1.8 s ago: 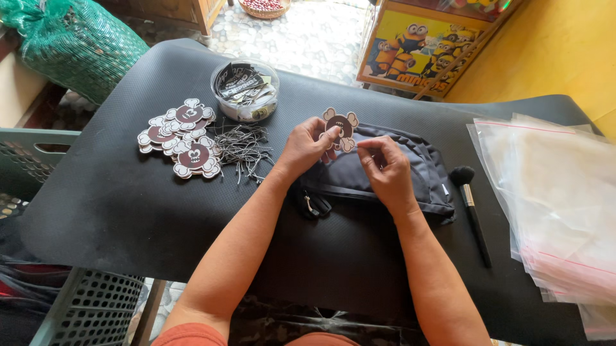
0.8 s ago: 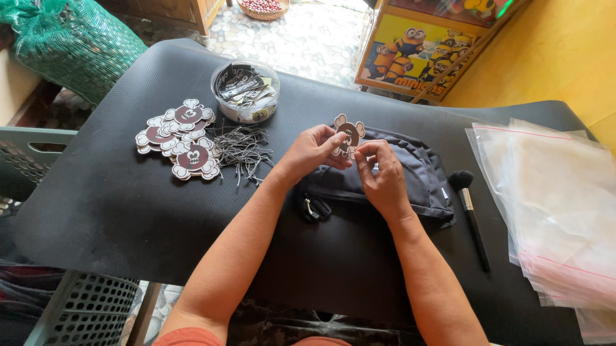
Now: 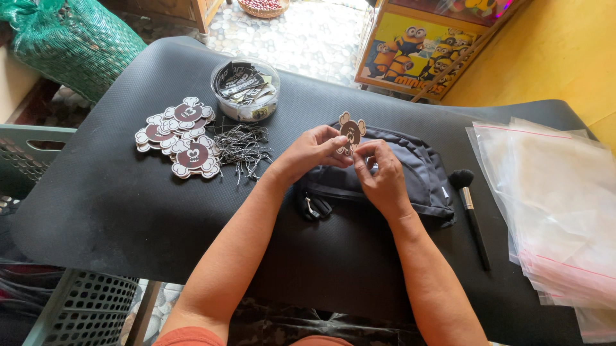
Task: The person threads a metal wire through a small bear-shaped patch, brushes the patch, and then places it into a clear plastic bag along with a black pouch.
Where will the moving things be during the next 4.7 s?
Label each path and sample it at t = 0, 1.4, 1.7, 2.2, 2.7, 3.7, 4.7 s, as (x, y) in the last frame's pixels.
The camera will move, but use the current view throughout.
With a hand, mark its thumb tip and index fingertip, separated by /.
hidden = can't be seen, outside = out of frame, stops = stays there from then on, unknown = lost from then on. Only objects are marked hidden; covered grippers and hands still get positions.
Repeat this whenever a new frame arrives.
brown and white bear-shaped patch: (348, 135) (354, 141) (353, 141) (353, 140) (354, 140) (355, 142) (341, 160)
left hand: (347, 136)/(346, 140) (344, 135)/(342, 144) (345, 135)/(344, 144) (346, 135)/(344, 147) (347, 136)/(344, 147) (351, 157)/(348, 152) (337, 179)/(331, 178)
right hand: (354, 153)/(357, 153) (359, 153)/(356, 149) (357, 152)/(353, 147) (358, 150)/(354, 145) (357, 153)/(353, 147) (353, 155)/(355, 148) (348, 174)/(340, 170)

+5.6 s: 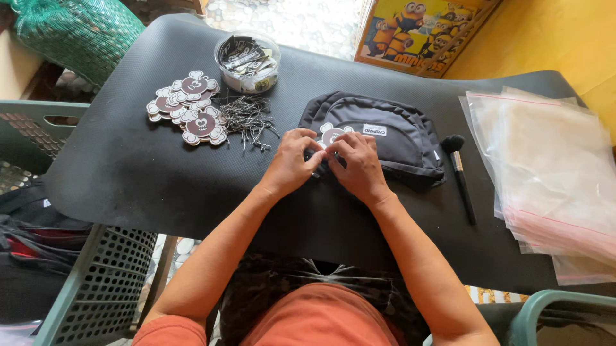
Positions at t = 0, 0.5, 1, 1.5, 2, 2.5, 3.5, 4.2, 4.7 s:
left hand: (324, 154)/(320, 152) (310, 176)/(311, 161) (310, 172)/(310, 161) (303, 160)/(303, 160) (310, 178)/(310, 177) (314, 141)/(314, 140) (306, 131)/(301, 133) stops
right hand: (326, 156)/(328, 153) (328, 154)/(330, 152) (328, 155)/(329, 153) (326, 155)/(329, 154) (327, 156)/(330, 155) (326, 154)/(329, 152) (317, 150)/(320, 148) stops

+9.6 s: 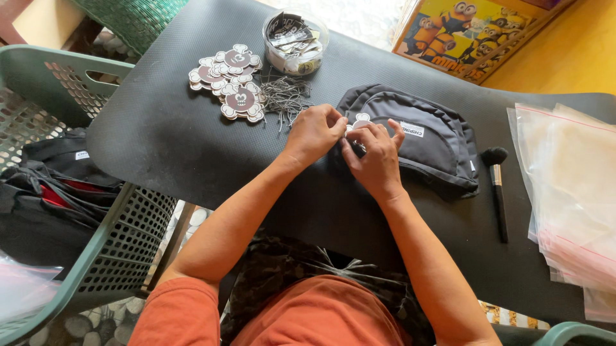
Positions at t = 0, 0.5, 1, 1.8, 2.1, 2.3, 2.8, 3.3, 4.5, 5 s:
left hand: (346, 121)/(341, 123) (336, 126)/(335, 121) (340, 140)/(342, 138) (339, 134)/(337, 135) stops
right hand: (342, 141)/(347, 139) (341, 141)/(348, 141) (343, 142)/(350, 142) (352, 140)/(350, 134) (354, 137)/(358, 126) (353, 137)/(351, 130) (350, 134)/(348, 130) stops

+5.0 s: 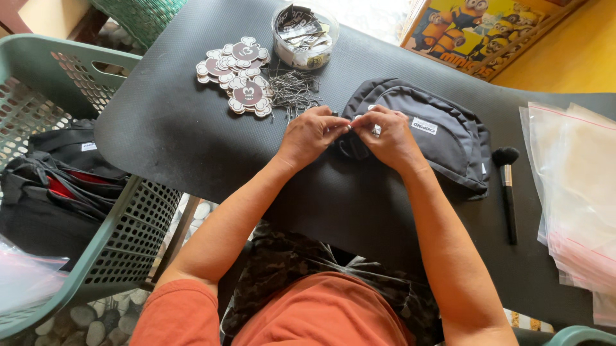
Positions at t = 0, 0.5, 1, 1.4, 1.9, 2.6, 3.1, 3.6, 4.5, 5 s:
thin dark wire: (351, 124) (351, 125) (350, 126) (349, 125) (350, 125) hidden hidden hidden (377, 114) (377, 114)
left hand: (348, 129)/(347, 127) (347, 130)/(347, 126) (347, 129)/(345, 127) (347, 129)/(345, 127) (347, 131)/(347, 127) (348, 134)/(347, 127) (353, 135)/(352, 132) (360, 131)/(355, 131) (374, 116)/(373, 115) (377, 119)/(378, 117)
right hand: (355, 131)/(355, 126) (355, 133)/(352, 125) (355, 132)/(353, 125) (354, 132)/(356, 126) (354, 135)/(353, 129) (352, 131)/(353, 129) (354, 131)/(357, 130) (385, 146)/(391, 137) (381, 120)/(382, 111) (381, 117)/(387, 98)

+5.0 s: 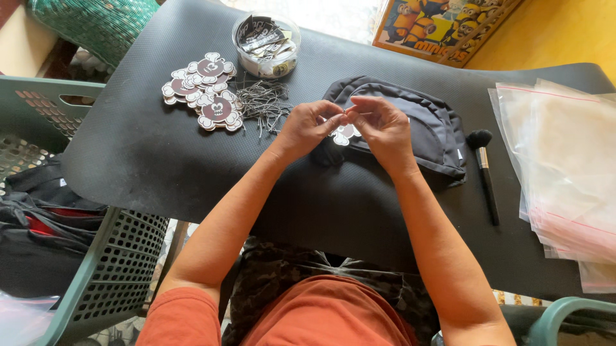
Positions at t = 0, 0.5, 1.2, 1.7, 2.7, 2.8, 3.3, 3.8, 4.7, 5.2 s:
right hand: (348, 116)/(352, 97) (346, 116)/(349, 96) (345, 114)/(342, 103) (351, 108)/(348, 99) (352, 126)/(358, 96) (347, 125)/(355, 97) (347, 120)/(345, 100) (349, 121)/(347, 120) (350, 117)/(348, 114) (340, 119)/(343, 114)

